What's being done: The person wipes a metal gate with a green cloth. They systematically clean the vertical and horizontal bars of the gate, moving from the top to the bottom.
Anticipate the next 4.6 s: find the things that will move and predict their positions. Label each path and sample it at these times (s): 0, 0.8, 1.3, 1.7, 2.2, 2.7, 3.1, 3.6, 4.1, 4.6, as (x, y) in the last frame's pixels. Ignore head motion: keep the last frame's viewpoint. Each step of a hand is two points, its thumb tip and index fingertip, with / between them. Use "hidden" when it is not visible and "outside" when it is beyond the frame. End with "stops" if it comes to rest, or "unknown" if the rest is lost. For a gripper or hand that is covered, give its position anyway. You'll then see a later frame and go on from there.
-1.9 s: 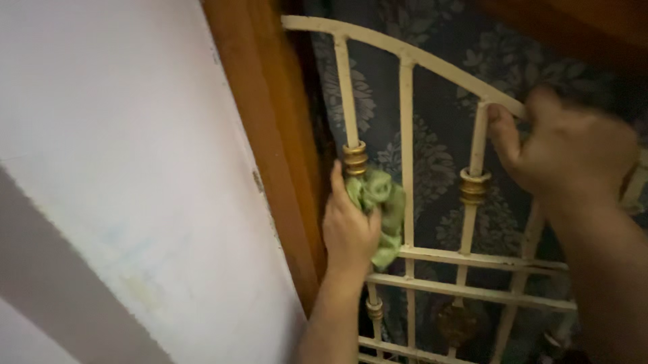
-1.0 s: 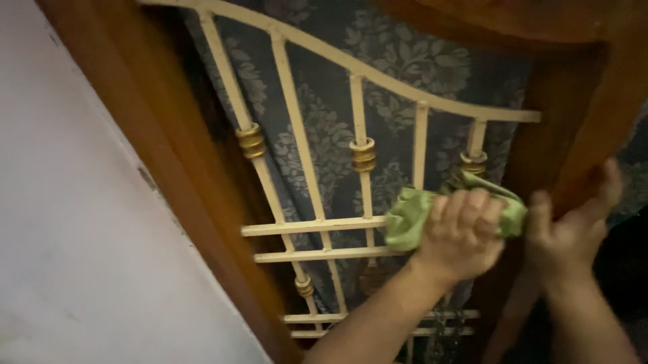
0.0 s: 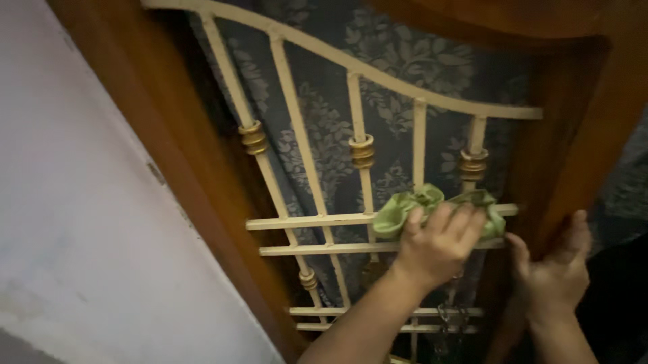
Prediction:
green cloth: (438, 212) (323, 229) (455, 219) (324, 228) (376, 222) (354, 223) (336, 230) (421, 230) (350, 239) (289, 213)
left hand: (471, 225)/(479, 209) (350, 227)/(348, 220) (503, 222)/(502, 209) (355, 229)/(339, 214) (407, 222)/(411, 205) (382, 218)/(381, 207) (363, 223)/(366, 205) (493, 235)/(490, 204) (345, 248)/(350, 231) (291, 244)/(271, 217)
right hand: (509, 240)/(583, 215) (495, 234)/(502, 211) (504, 247)/(583, 234) (513, 252)/(588, 245) (454, 242)/(477, 227) (464, 243)/(478, 237) (468, 246)/(482, 240) (457, 249)/(475, 227) (463, 250)/(480, 238) (465, 250)/(484, 239)

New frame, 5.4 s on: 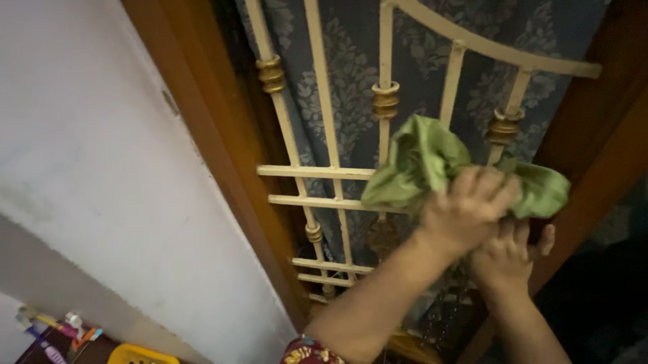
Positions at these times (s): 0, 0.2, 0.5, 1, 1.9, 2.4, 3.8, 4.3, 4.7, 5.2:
green cloth: (451, 176) (391, 173) (337, 220) (358, 239) (409, 181) (390, 182) (421, 191) (391, 192) (376, 187) (457, 202)
left hand: (502, 192)/(510, 177) (407, 183)/(421, 174) (359, 226)/(350, 211) (373, 238)/(376, 225) (307, 172)/(307, 171) (304, 173)/(304, 174) (305, 178)/(304, 177) (305, 179)/(301, 176) (331, 194)/(329, 169) (338, 184)/(341, 173)
right hand: (472, 233)/(495, 213) (470, 228)/(496, 209) (435, 241)/(467, 210) (353, 265)/(363, 212) (412, 193)/(416, 163) (379, 192)/(395, 167) (409, 207)/(423, 173) (369, 207)/(380, 174) (357, 198)/(358, 168) (430, 208)/(449, 186)

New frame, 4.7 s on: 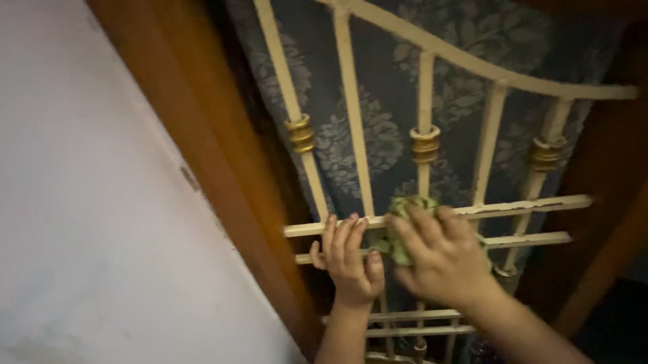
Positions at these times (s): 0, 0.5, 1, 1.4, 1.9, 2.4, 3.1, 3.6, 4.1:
green cloth: (420, 233) (517, 239) (454, 235) (525, 241) (543, 247) (492, 175) (494, 176) (470, 210) (465, 178)
left hand: (371, 249)/(362, 219) (376, 235)/(377, 221) (372, 233)/(375, 217) (373, 236)/(372, 223) (379, 236)/(377, 222) (377, 235)/(377, 219) (377, 237)/(376, 221) (377, 231)/(376, 216) (382, 234)/(377, 218)
right hand: (399, 246)/(395, 214) (484, 248)/(504, 223) (425, 237)/(435, 222) (497, 231)/(522, 220) (527, 231)/(548, 213) (488, 161)/(501, 129) (481, 147)/(489, 144) (431, 213)/(413, 189) (443, 169)/(436, 153)

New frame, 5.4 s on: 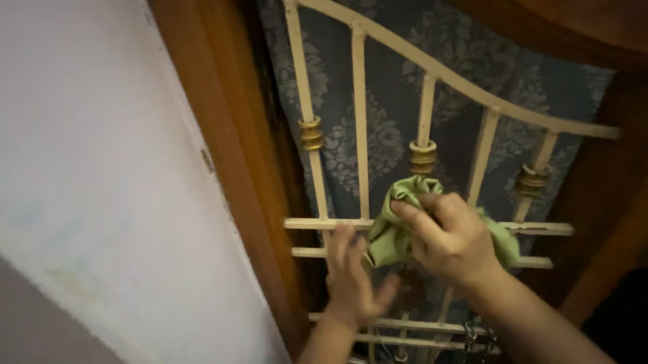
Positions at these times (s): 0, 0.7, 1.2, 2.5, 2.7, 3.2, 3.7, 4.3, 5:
green cloth: (425, 222) (363, 143) (366, 157) (367, 109) (374, 192) (314, 137) (319, 170) (310, 105) (329, 197)
left hand: (396, 274)/(362, 235) (353, 150)/(332, 109) (389, 167)/(377, 149) (371, 94)/(322, 65) (376, 182)/(340, 161) (316, 102)/(269, 71) (325, 164)/(284, 147) (311, 81)/(267, 56) (338, 203)/(305, 170)
right hand: (408, 218)/(399, 203) (401, 188)/(427, 140) (410, 209)/(445, 166) (417, 221)/(448, 170) (417, 223)/(445, 173) stops

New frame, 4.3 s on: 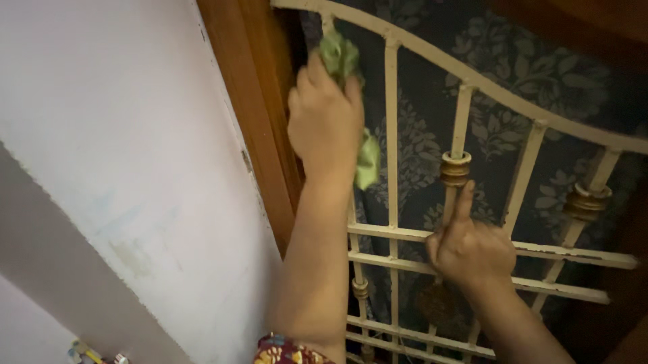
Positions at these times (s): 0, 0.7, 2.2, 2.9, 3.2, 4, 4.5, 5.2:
green cloth: (349, 101) (359, 191) (379, 231) (346, 229) (428, 247) (467, 248) (511, 259) (483, 255)
left hand: (352, 78)/(313, 52) (367, 198)/(339, 163) (342, 263)/(330, 239) (358, 264)/(338, 243) (348, 263)/(338, 245) (396, 265)/(401, 258) stops
right hand: (443, 226)/(477, 179) (446, 227)/(482, 181) (365, 249)/(360, 224) (342, 240)/(334, 220) (429, 256)/(426, 237) (429, 252)/(441, 234) (506, 264)/(522, 246) (481, 267)/(497, 245)

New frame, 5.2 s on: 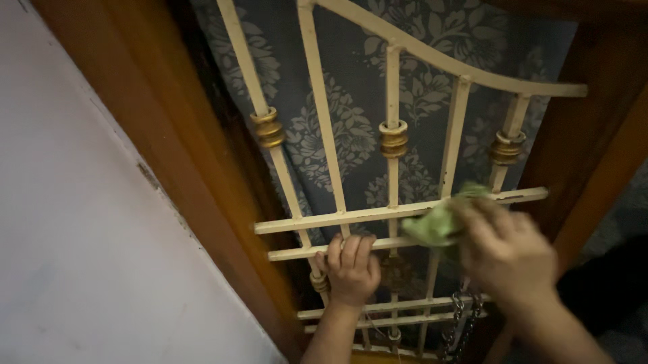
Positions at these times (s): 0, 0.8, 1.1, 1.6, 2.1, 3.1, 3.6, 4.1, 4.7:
green cloth: (448, 218) (456, 229) (483, 221) (408, 209) (495, 217) (442, 212) (493, 225) (392, 211) (493, 221)
right hand: (448, 231)/(459, 205) (477, 222)/(471, 204) (464, 240)/(499, 194) (397, 234)/(392, 213) (504, 211)/(500, 201) (428, 215)/(432, 208) (499, 216)/(504, 205) (385, 222)/(380, 213) (503, 215)/(505, 205)

